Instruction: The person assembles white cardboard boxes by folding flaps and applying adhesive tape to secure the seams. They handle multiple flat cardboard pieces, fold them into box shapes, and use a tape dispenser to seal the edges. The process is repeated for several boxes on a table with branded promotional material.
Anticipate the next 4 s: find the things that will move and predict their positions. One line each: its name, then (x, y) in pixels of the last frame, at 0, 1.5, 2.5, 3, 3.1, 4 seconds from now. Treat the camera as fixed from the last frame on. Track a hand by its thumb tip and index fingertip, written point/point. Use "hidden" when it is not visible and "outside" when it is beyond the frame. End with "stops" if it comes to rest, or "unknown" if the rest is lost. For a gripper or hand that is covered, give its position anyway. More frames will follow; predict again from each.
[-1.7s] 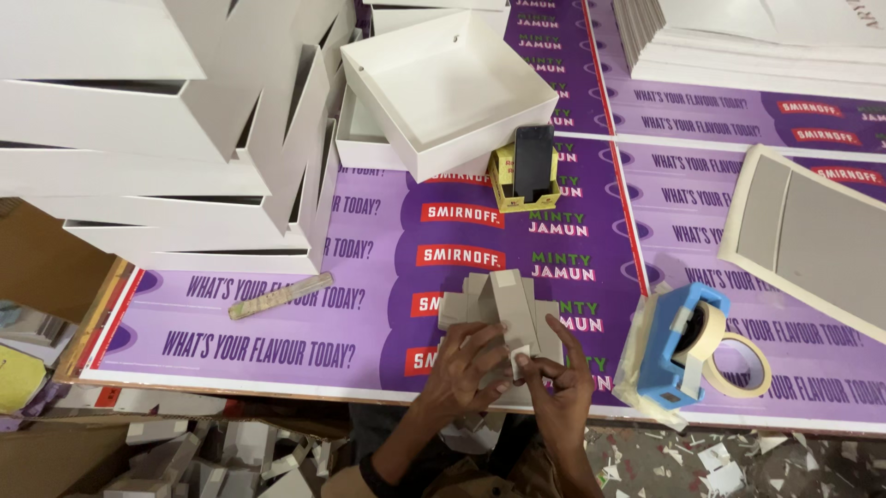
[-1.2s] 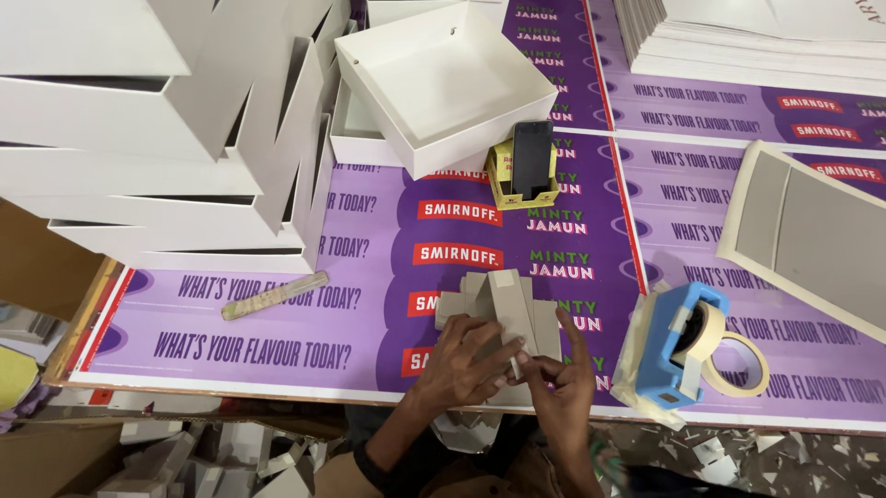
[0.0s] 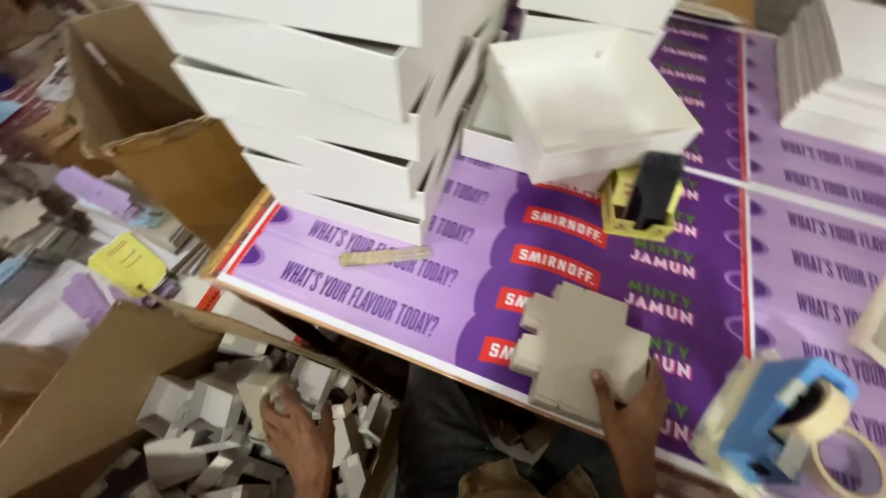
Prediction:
small grey cardboard box: (581, 353) (567, 409) (583, 317) (578, 318) (578, 318) (567, 318)
left hand: (317, 400)/(281, 378) (546, 361)/(549, 348) (587, 368)/(601, 351) (585, 368)/(598, 356) (586, 370)/(598, 357) (559, 351)/(573, 342)
right hand: (591, 371)/(650, 358) (577, 455)/(577, 426) (592, 370)/(597, 364) (586, 371)/(600, 364) (587, 370)/(599, 364) (555, 375)/(566, 365)

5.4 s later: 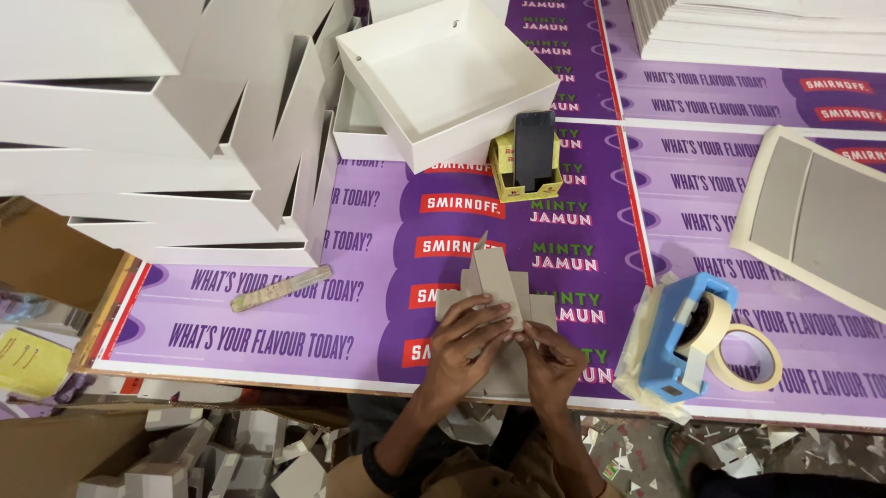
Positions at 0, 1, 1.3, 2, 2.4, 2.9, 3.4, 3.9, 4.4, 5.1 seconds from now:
small grey cardboard box: (494, 289) (499, 293) (501, 286) (499, 281) (502, 284) (505, 283) (502, 285) (500, 290) (500, 290) (458, 298)
left hand: (507, 335)/(510, 322) (508, 337)/(509, 324) (503, 333)/(509, 317) (503, 328)/(509, 316) (508, 325)/(513, 313) (510, 328)/(515, 318) (501, 333)/(506, 316) (519, 362)/(520, 317) (509, 337)/(514, 306) (442, 328)/(425, 320)
right hand: (520, 337)/(526, 326) (536, 349)/(546, 328) (744, 375)/(735, 368) (697, 402)/(705, 410) (713, 358)/(770, 341) (707, 423)/(778, 405) (553, 375)/(557, 371) (521, 333)/(573, 288) (520, 330)/(553, 288) (488, 349)/(542, 300)

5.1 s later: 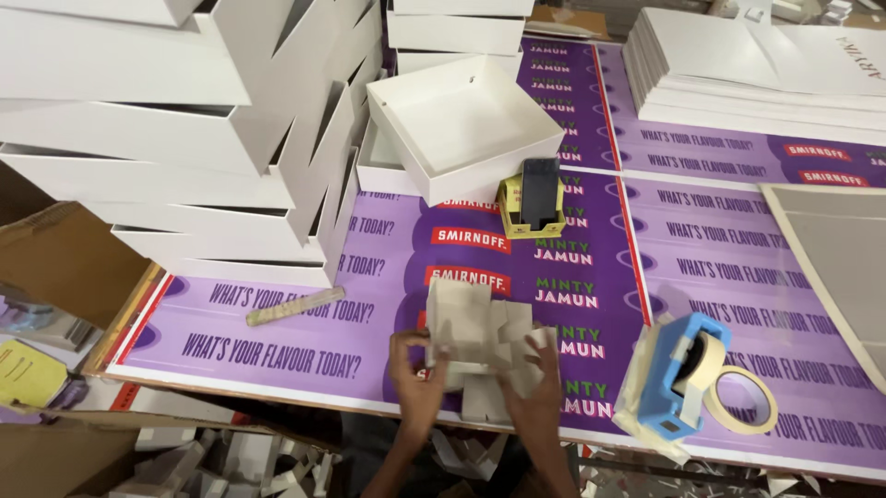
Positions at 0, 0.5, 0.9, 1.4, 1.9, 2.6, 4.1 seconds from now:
small grey cardboard box: (461, 321) (503, 326) (511, 326) (514, 326) (517, 326) (501, 358) (512, 321)
left hand: (445, 349)/(429, 341) (488, 367)/(481, 350) (507, 367)/(508, 358) (505, 374)/(505, 346) (518, 373)/(525, 352) (470, 368)/(445, 327) (521, 362)/(522, 340)
right hand: (488, 372)/(541, 327) (506, 373)/(534, 325) (517, 375)/(552, 336) (526, 375)/(573, 337) (528, 372)/(553, 338) (530, 389)/(547, 358) (533, 372)/(539, 355)

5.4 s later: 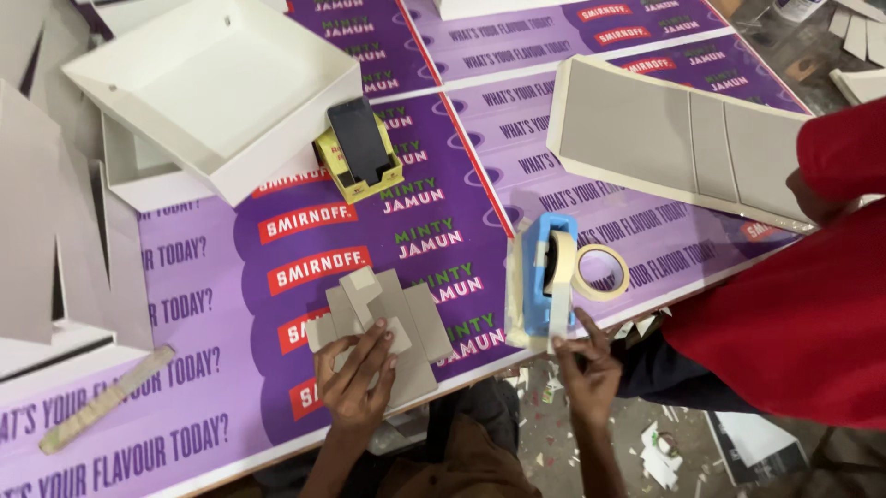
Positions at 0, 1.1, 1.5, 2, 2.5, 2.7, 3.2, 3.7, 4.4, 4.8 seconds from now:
small grey cardboard box: (374, 310) (382, 310) (373, 317) (377, 318) (381, 316) (378, 315) (356, 336) (377, 322) stops
left hand: (391, 346)/(389, 331) (388, 350)/(391, 329) (403, 366)/(383, 337) (425, 399)/(401, 355) (393, 363)/(393, 326) (395, 364)/(388, 329) (339, 384)/(321, 363) (395, 368)/(384, 358) (392, 369)/(388, 355) (409, 389)/(407, 353)
right hand: (558, 336)/(560, 341) (585, 354)/(619, 326) (432, 356)/(434, 341) (411, 352)/(479, 282) (418, 347)/(445, 299) (411, 351)/(425, 296) (397, 367)/(427, 308) (399, 364)/(395, 330) (415, 361)/(444, 303) (418, 352)/(437, 304)

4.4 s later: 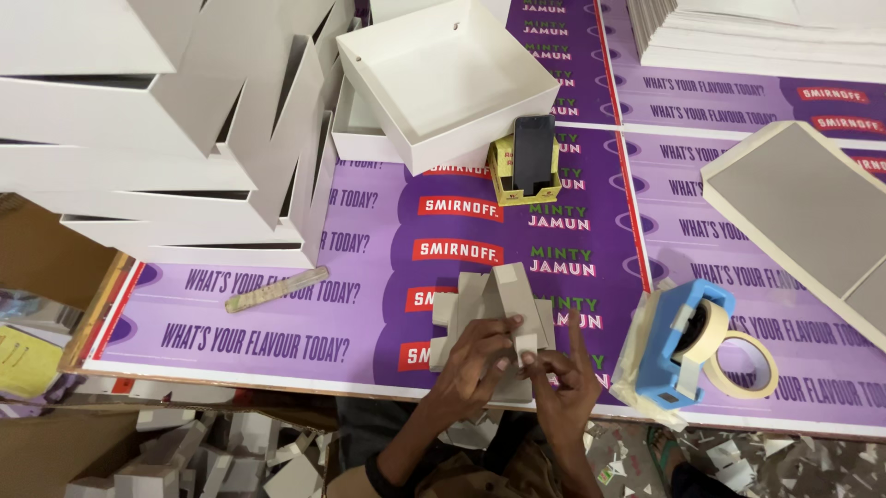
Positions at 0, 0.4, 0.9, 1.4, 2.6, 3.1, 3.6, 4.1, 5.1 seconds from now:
small grey cardboard box: hidden hidden hidden hidden (522, 308) (506, 355) (501, 372) (508, 299) (512, 307)
left hand: (507, 357)/(510, 343) (518, 380)/(528, 348) (528, 363)/(530, 345) (479, 368)/(474, 325) (471, 349)/(468, 321) (468, 332)/(482, 327) (451, 347)/(452, 317) (530, 352)/(533, 316) (526, 356)/(527, 340)
right hand: (528, 360)/(571, 320) (534, 353)/(565, 317) (526, 355)/(554, 317) (523, 336)/(549, 304) (546, 331)/(581, 307) (566, 352)/(540, 345) (534, 419)/(529, 390) (531, 353)/(539, 325) (530, 359)/(543, 346)

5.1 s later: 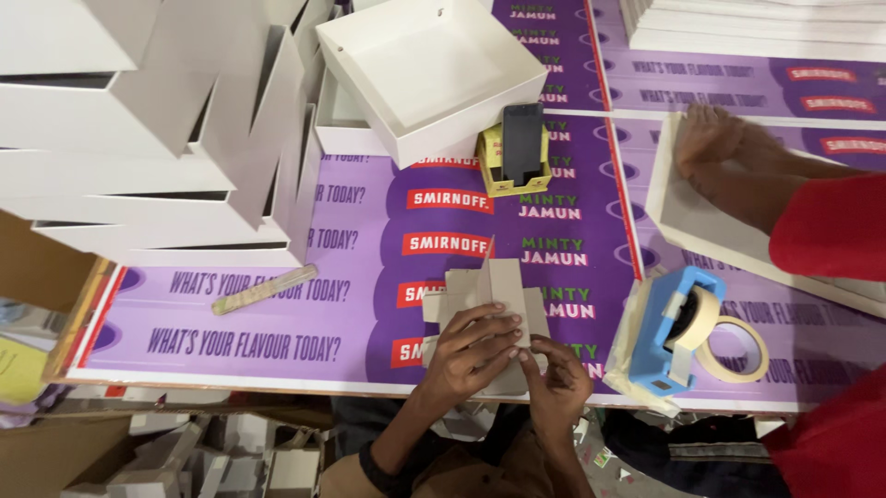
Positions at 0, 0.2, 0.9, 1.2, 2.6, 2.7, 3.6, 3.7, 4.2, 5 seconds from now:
left hand: (516, 352)/(516, 336) (518, 350)/(520, 339) (516, 341)/(516, 332) (516, 340)/(516, 329) (503, 354)/(499, 321) (506, 360)/(498, 329) (496, 330)/(510, 313) (494, 330)/(504, 313) (461, 340)/(444, 311) (503, 352)/(502, 344)
right hand: (521, 353)/(533, 339) (598, 369)/(620, 356) (685, 374)/(685, 379) (708, 400)/(725, 399) (521, 355)/(580, 312) (516, 347)/(565, 303) (505, 340)/(553, 296) (503, 338)/(543, 297) (495, 353)/(540, 308) (509, 357)/(539, 324)

